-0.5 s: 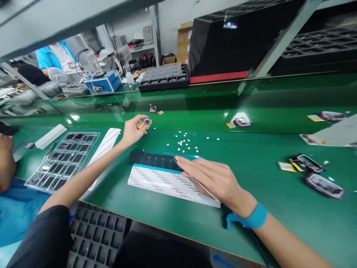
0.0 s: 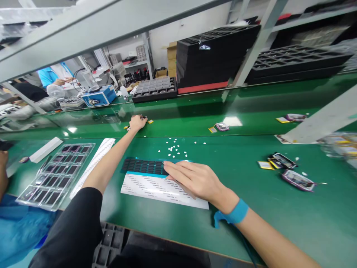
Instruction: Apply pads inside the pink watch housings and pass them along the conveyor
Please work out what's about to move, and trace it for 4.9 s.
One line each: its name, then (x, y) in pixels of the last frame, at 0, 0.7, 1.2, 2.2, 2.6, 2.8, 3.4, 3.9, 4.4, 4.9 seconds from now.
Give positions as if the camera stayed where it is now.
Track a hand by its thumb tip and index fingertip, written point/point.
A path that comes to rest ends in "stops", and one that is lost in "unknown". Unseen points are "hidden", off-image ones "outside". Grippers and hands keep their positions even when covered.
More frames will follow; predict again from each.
pink watch housing with yellow battery: (148, 131) (160, 164) (158, 169) (157, 176) stops
metal tweezers: (186, 173) (186, 157) (176, 172) (176, 177) (174, 185) (173, 183) (171, 190) (181, 193) (171, 191) (167, 192)
right hand: (169, 174)/(166, 168) (174, 160)/(171, 162) (168, 171)/(165, 170) (174, 172)/(164, 170) (171, 178)/(162, 170) (172, 176)/(164, 172) (177, 180)/(161, 170) (179, 172)/(164, 164) (177, 177)/(163, 173) (175, 180)/(163, 174)

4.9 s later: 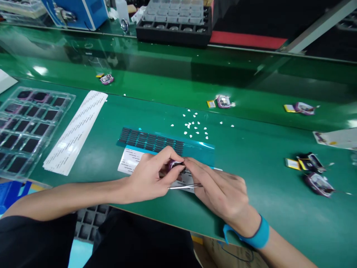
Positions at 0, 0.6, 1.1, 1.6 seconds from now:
metal tweezers: (186, 187) (191, 186) (196, 161) (196, 160)
right hand: (199, 172)/(183, 162) (194, 168)/(184, 163) (183, 164)/(182, 171) (184, 163)/(188, 175)

